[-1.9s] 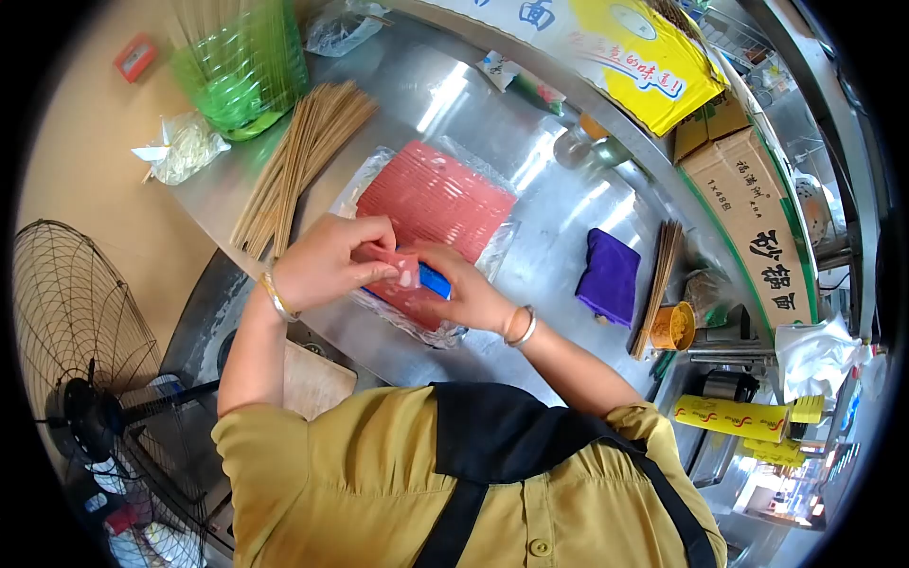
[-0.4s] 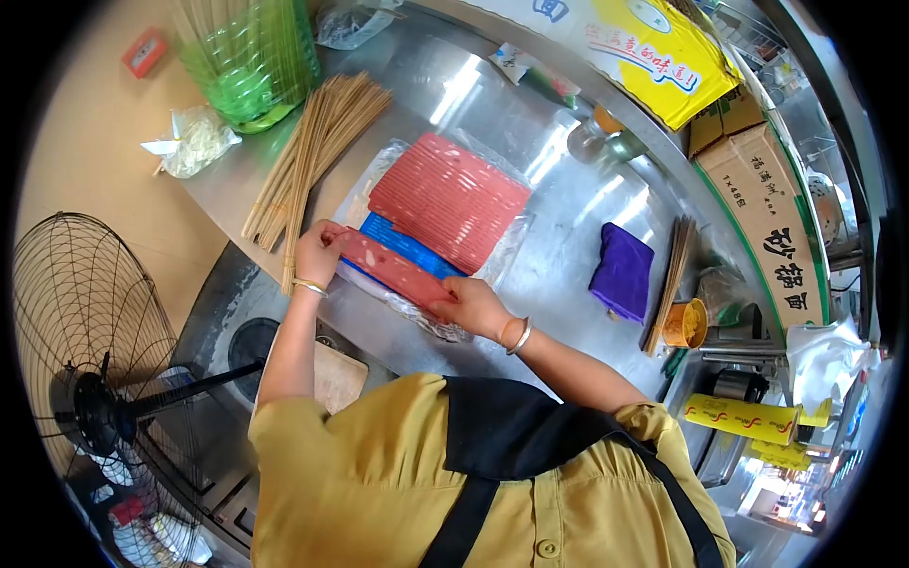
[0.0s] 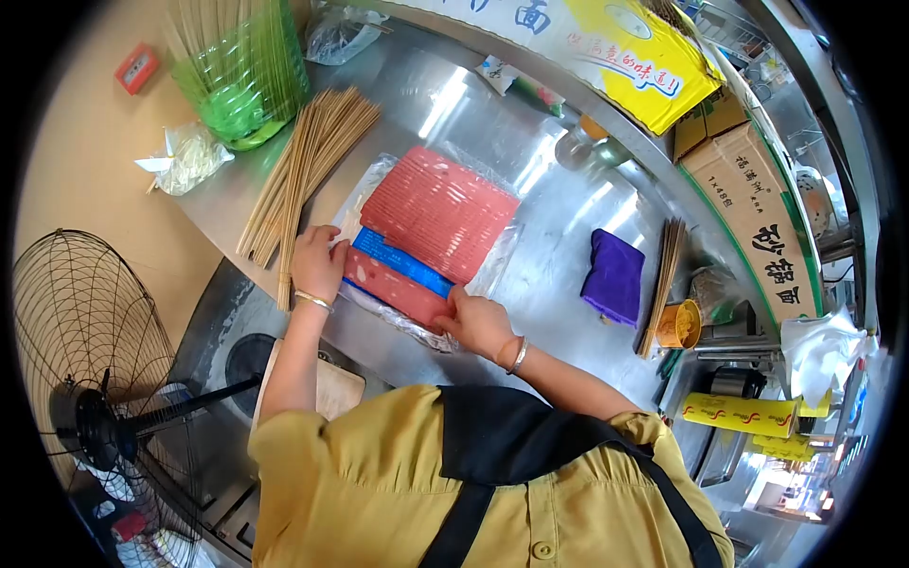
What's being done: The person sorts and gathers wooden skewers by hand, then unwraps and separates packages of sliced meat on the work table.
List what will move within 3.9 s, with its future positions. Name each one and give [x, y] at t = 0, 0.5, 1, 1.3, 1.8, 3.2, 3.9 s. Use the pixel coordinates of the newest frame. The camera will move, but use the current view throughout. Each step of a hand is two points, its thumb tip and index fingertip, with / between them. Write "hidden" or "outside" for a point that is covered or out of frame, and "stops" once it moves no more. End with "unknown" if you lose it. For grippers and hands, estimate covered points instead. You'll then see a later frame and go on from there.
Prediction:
pink stack of sliced meat: [439, 212] [439, 212] [439, 212] [441, 212] [444, 205] [451, 152] [443, 160]
left hand: [345, 243]/[336, 236] [375, 213]/[358, 200] [382, 211]/[371, 205] [390, 211]/[368, 201] [397, 201]/[393, 191] [509, 218]/[487, 190] [406, 194]/[386, 180]
right hand: [441, 322]/[456, 307] [467, 274]/[465, 273] [475, 274]/[481, 274] [482, 274]/[491, 260] [473, 268]/[480, 227] [459, 191]/[476, 170] [460, 195]/[463, 189]

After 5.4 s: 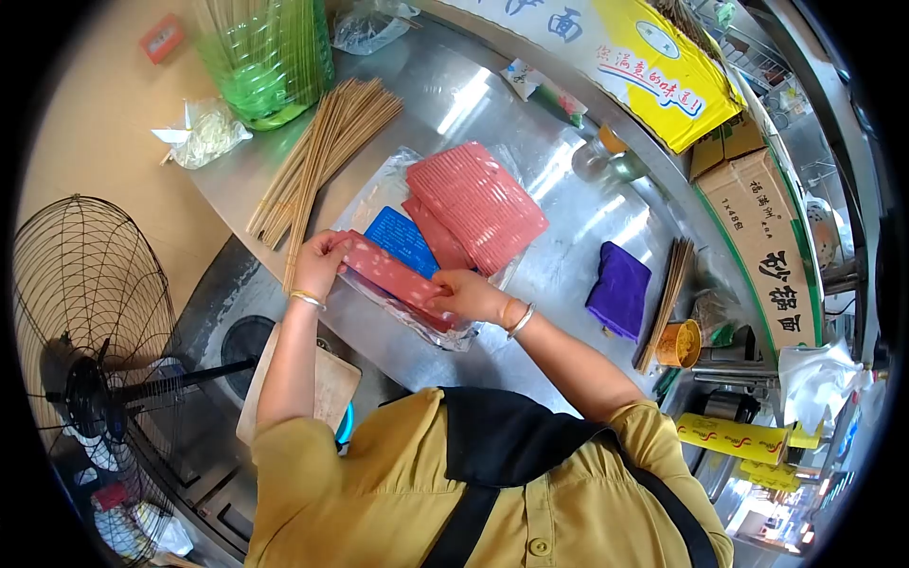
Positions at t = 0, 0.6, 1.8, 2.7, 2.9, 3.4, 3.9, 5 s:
pink stack of sliced meat: [477, 203] [477, 203] [477, 203] [477, 203] [477, 203] [475, 197] [475, 198] [514, 223]
single meat slice: hidden hidden [433, 255] [385, 326] stops
left hand: [350, 238]/[351, 239] [351, 238]/[346, 237] [428, 256]/[427, 237] [349, 279]/[336, 256] [409, 235]/[404, 215] [442, 237]/[434, 223] [442, 227]/[437, 221] [488, 181]/[482, 167]
right hand: [429, 303]/[432, 295] [443, 309]/[452, 303] [449, 296]/[452, 249] [455, 314]/[456, 298] [494, 279]/[498, 246] [493, 265]/[492, 229] [492, 264]/[495, 235] [553, 242]/[541, 236]

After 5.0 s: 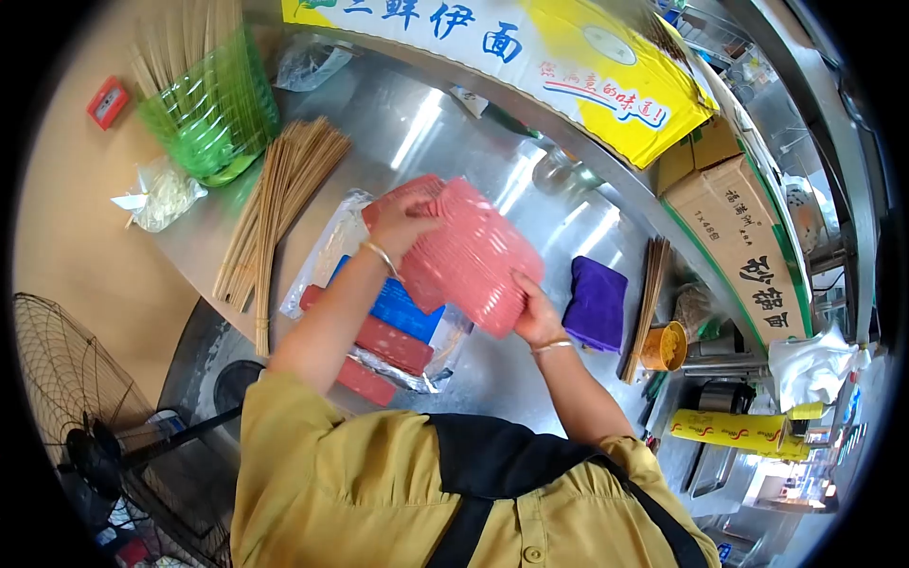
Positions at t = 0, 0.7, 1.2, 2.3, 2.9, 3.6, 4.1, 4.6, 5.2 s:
pink stack of sliced meat: [476, 256] [540, 327] [540, 332] hidden [529, 333] [522, 317] [412, 262] [412, 262] [407, 255]
darker stack of sliced meat: [409, 241] [434, 242] [436, 244] [447, 245] [436, 273] [409, 316] stops
clear plastic wrapper: hidden [448, 221] [448, 222] [447, 226] [426, 241] [307, 216] [243, 359] [298, 362] [379, 385]
left hand: [441, 221]/[435, 205] [377, 218]/[369, 202] [377, 209]/[368, 206] [411, 204]/[392, 188] [372, 239]/[364, 235] [237, 226]/[248, 219] [199, 362]/[196, 352] [226, 355]/[232, 335] [318, 346]/[327, 334]
right hand: [517, 273]/[505, 267] [587, 358]/[572, 341] [586, 363]/[572, 348] unknown

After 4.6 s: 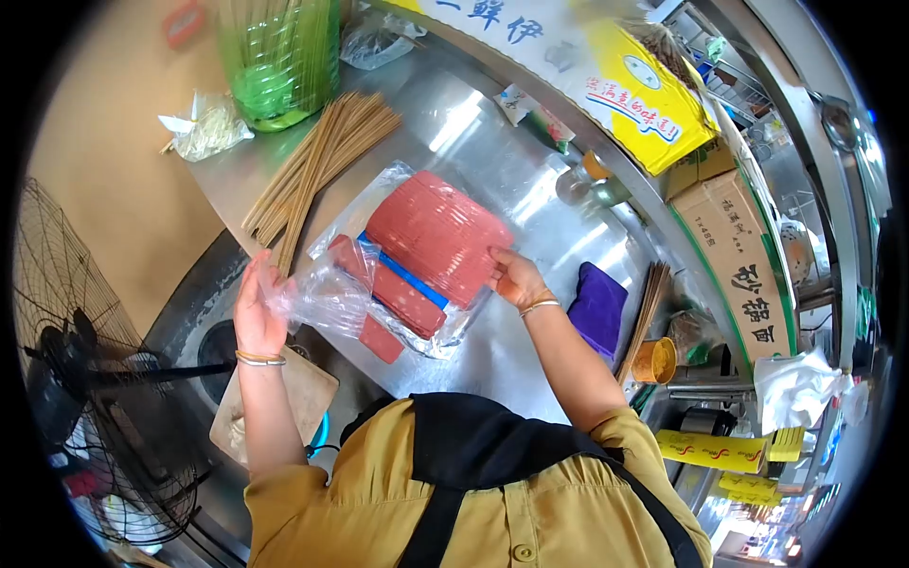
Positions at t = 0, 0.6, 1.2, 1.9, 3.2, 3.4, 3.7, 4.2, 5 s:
pink stack of sliced meat: [439, 236] [439, 225] [465, 236] [446, 253] [433, 292] [433, 293] [434, 300] [438, 307] [443, 317]
clear plastic wrapper: [324, 291] [400, 325] [419, 270] [422, 355] [390, 389] [391, 392] [380, 391] hidden hidden
single meat slice: hidden hidden hidden hidden [502, 282] [501, 284] [505, 297] [506, 305] [501, 314]
left hand: [255, 267]/[265, 252] [351, 276]/[361, 268] [434, 211]/[437, 192] [380, 226]/[431, 242] [407, 306]/[421, 277] [407, 311]/[421, 282] [407, 318]/[421, 291] [408, 314]/[422, 288] [414, 311]/[429, 289]
right hand: [490, 248]/[485, 244] [472, 232]/[467, 227] [483, 234]/[484, 217] [457, 306]/[444, 284] [484, 272]/[492, 252] [489, 268]/[503, 242] [495, 263]/[510, 230] [507, 264]/[514, 248] [489, 281]/[495, 250]

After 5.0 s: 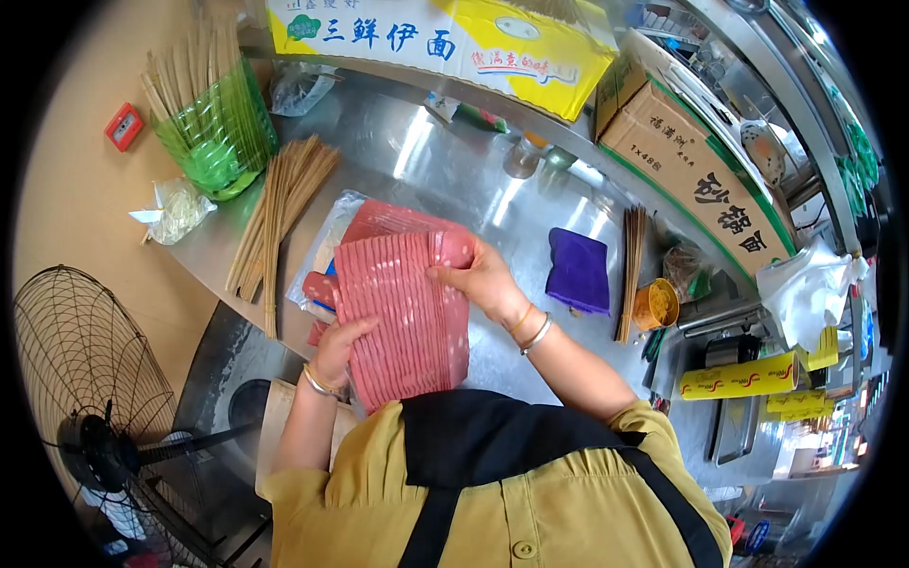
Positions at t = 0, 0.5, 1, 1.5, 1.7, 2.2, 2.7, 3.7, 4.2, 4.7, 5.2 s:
pink stack of sliced meat: [401, 318] [407, 316] [403, 318] [395, 313] [396, 317] [387, 317] [338, 313] [361, 286] [394, 252] stops
clear plastic wrapper: hidden hidden hidden [363, 417] [362, 422] [374, 422] [372, 413] [395, 378] [432, 364] [428, 345] [493, 352]
single meat slice: [454, 301] [460, 305] [455, 306] [449, 300] [451, 305] [447, 307] [456, 305] [384, 305] [354, 304] stops
left hand: [372, 319]/[384, 297] [377, 316]/[390, 297] [369, 314]/[383, 294] [360, 309]/[376, 294] [359, 309]/[377, 294] [351, 309]/[369, 290] [302, 317]/[313, 293] [319, 280]/[333, 260] [403, 315]/[425, 309] [391, 318]/[404, 285] [474, 359]/[486, 340]
right hand: [432, 273]/[431, 244] [438, 295]/[438, 264] [442, 318]/[438, 285] [433, 317]/[440, 279] [433, 339]/[435, 297] [430, 347]/[437, 291] [440, 327]/[436, 299] [430, 267]/[399, 274] [433, 245]/[438, 224] [426, 287]/[422, 262] [507, 342]/[499, 331]

